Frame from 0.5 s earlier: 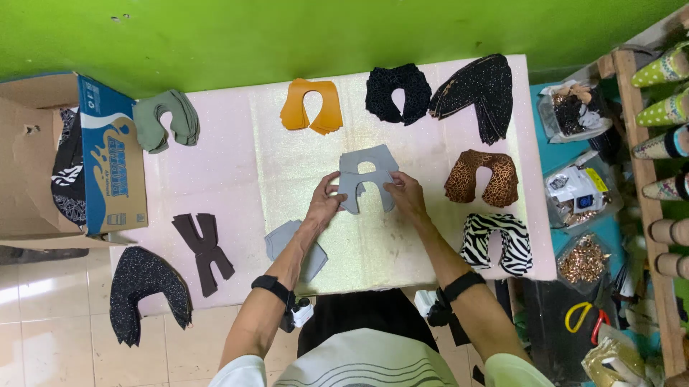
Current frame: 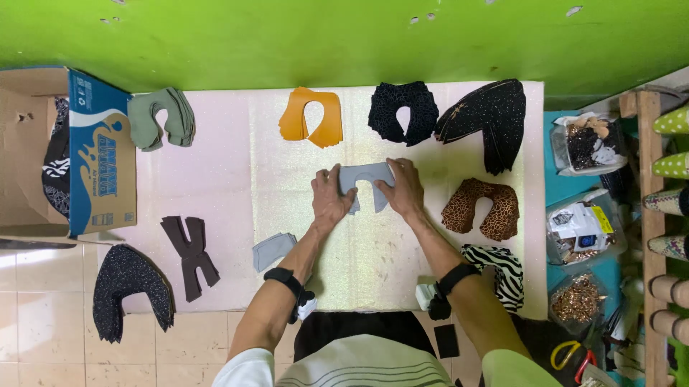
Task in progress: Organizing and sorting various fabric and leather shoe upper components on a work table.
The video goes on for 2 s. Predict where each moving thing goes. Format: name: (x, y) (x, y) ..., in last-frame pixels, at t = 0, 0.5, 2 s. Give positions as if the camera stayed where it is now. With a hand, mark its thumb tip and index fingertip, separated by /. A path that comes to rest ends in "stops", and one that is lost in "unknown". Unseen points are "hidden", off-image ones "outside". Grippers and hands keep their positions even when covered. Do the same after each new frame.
gray U-shaped shoe upper piece: (366, 180) (366, 180) (350, 193)
left hand: (353, 193)/(337, 164) (355, 189)/(354, 170) (270, 264)/(271, 244)
right hand: (376, 183)/(389, 159) (370, 186)/(372, 169) (294, 275)/(295, 273)

